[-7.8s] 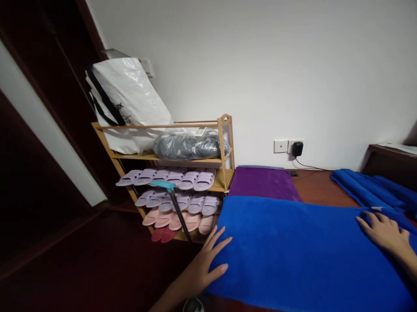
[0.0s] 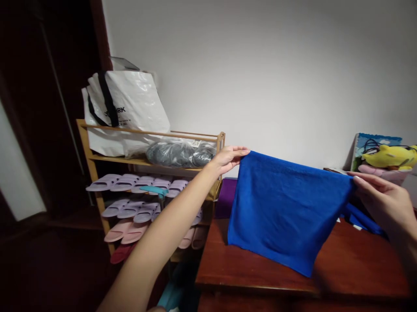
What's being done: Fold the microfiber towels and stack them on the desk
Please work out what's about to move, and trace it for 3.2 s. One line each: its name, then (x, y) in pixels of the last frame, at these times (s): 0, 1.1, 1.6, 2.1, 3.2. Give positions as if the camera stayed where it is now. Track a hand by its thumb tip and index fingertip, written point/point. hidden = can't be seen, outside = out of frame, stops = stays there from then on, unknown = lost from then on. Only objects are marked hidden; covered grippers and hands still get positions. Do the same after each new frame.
blue microfiber towel: (283, 208) (272, 206) (284, 209) (263, 249) (252, 250)
left hand: (251, 151)/(249, 151) (231, 160)/(227, 164) (227, 154)/(221, 161) (226, 183)/(220, 190) (223, 207)/(224, 202)
right hand: (352, 179)/(349, 172) (328, 178)/(328, 178) unknown

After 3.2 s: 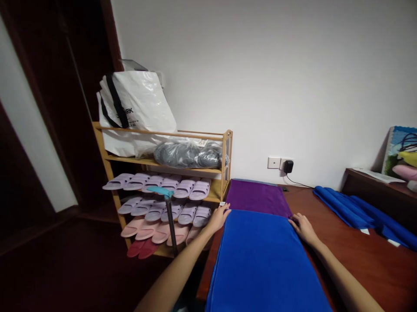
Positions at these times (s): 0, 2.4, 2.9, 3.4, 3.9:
blue microfiber towel: (262, 262) (274, 239) (262, 242) (259, 244) (263, 245)
left hand: (230, 211)/(232, 205) (234, 167)/(232, 175) (237, 193)/(235, 190) (245, 206)/(243, 198) (254, 267)/(260, 240)
right hand: (288, 220)/(290, 223) (314, 178)/(313, 179) (284, 197)/(287, 202) (272, 211)/(272, 203) (278, 269)/(272, 241)

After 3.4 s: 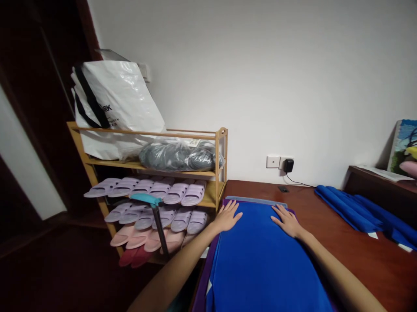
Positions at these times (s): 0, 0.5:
blue microfiber towel: (259, 256) (264, 263)
left hand: (242, 212)/(240, 202) (253, 293)/(260, 257)
right hand: (273, 217)/(273, 207) (282, 293)/(274, 256)

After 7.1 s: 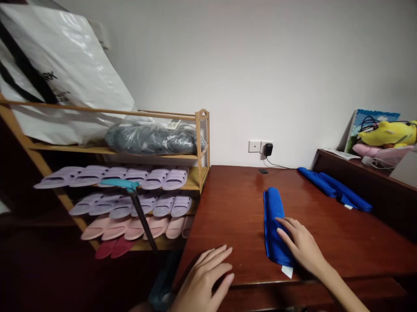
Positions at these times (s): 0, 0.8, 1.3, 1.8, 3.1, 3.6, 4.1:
blue microfiber towel with white tag: (276, 225) (259, 247) (268, 248) (266, 247) (261, 250) (251, 248) (251, 250)
left hand: (228, 274)/(233, 267) (257, 272)/(257, 243) (259, 274)/(257, 242) (254, 276)/(252, 244) (249, 271)/(251, 240) (222, 267)/(231, 240) (178, 302)/(209, 270)
right hand: (280, 229)/(276, 220) (263, 238)/(269, 233) (288, 232)/(290, 213) (277, 256)/(269, 238) (301, 263)/(292, 238) (308, 258)/(300, 244) (313, 269)/(306, 253)

